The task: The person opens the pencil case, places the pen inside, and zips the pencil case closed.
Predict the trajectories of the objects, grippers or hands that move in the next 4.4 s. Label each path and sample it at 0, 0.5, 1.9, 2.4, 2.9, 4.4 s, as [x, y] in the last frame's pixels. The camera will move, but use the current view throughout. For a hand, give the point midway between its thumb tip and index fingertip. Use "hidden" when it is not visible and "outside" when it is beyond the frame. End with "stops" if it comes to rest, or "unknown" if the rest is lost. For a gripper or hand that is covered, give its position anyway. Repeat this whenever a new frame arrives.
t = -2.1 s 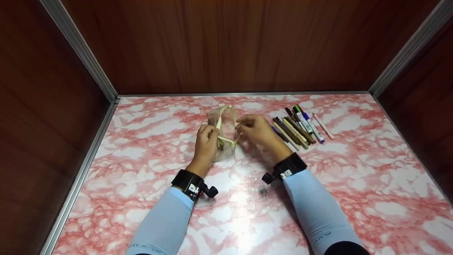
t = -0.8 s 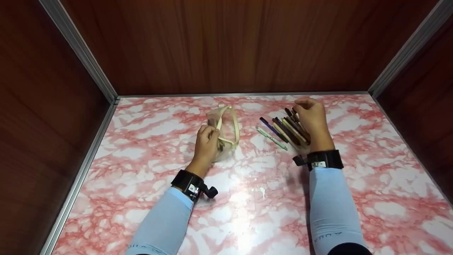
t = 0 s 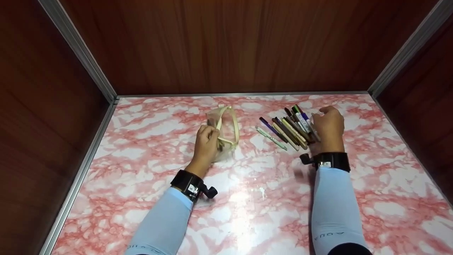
pale pink pen: [314, 116] [316, 118] hidden [318, 110] [310, 110] [285, 106]
right hand: [321, 110] [323, 117] [320, 123] [323, 108] [319, 96] [295, 94]

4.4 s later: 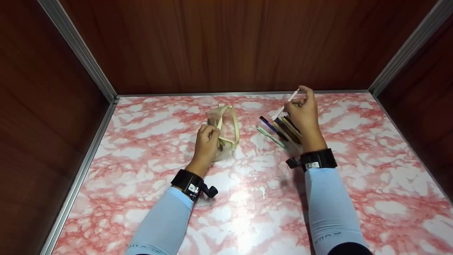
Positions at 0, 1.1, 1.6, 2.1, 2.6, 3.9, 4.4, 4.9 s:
pale pink pen: [285, 105] [254, 116] [239, 125] hidden hidden hidden hidden hidden
right hand: [296, 93] [263, 104] [246, 115] [235, 129] [253, 119] [317, 116] stops

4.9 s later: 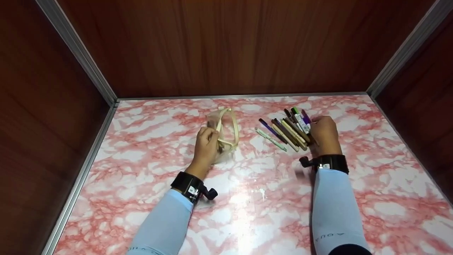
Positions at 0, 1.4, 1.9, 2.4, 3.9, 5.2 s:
magenta pen: [306, 116] [320, 104] [316, 105] [315, 106] [265, 111] [224, 131]
right hand: [316, 120] [327, 97] [326, 97] [324, 98] [275, 103] [235, 130]

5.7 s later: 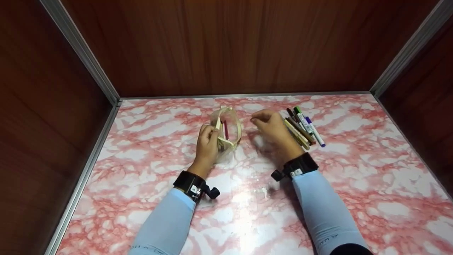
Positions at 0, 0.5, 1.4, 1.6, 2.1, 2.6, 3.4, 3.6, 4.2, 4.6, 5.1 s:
white marker with purple cap: [316, 132] [316, 132] [316, 132] [316, 132] [312, 121] [312, 121] [317, 116] [316, 112] [307, 113] [296, 114] [287, 113]
right hand: [255, 117] [280, 107] [317, 113] [320, 115] [313, 122] [311, 125] [319, 111] [319, 105] [316, 95] [305, 98] [298, 99]

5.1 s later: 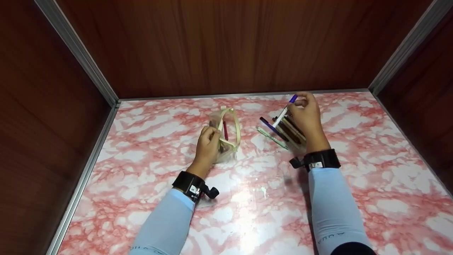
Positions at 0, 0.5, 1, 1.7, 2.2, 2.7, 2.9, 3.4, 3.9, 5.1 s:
white marker with purple cap: [285, 112] [274, 110] [253, 119] [239, 128] [227, 128] [223, 123] stops
right hand: [296, 98] [287, 98] [267, 107] [251, 118] [239, 124] [246, 122] [252, 118] [257, 114] [266, 110] [306, 118]

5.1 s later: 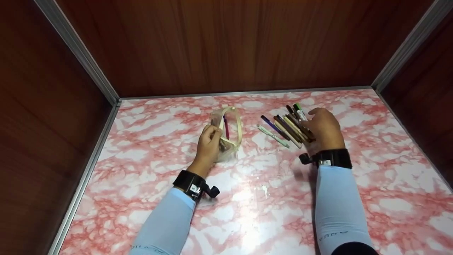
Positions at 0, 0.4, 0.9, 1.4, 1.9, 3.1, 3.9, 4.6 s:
white pen with bright green cap: [304, 115] [304, 115] [303, 115] [301, 115] [304, 116] [315, 104] [302, 108] [279, 105]
right hand: [307, 116] [306, 120] [307, 124] [307, 124] [317, 123] [322, 95] [314, 95] [292, 93]

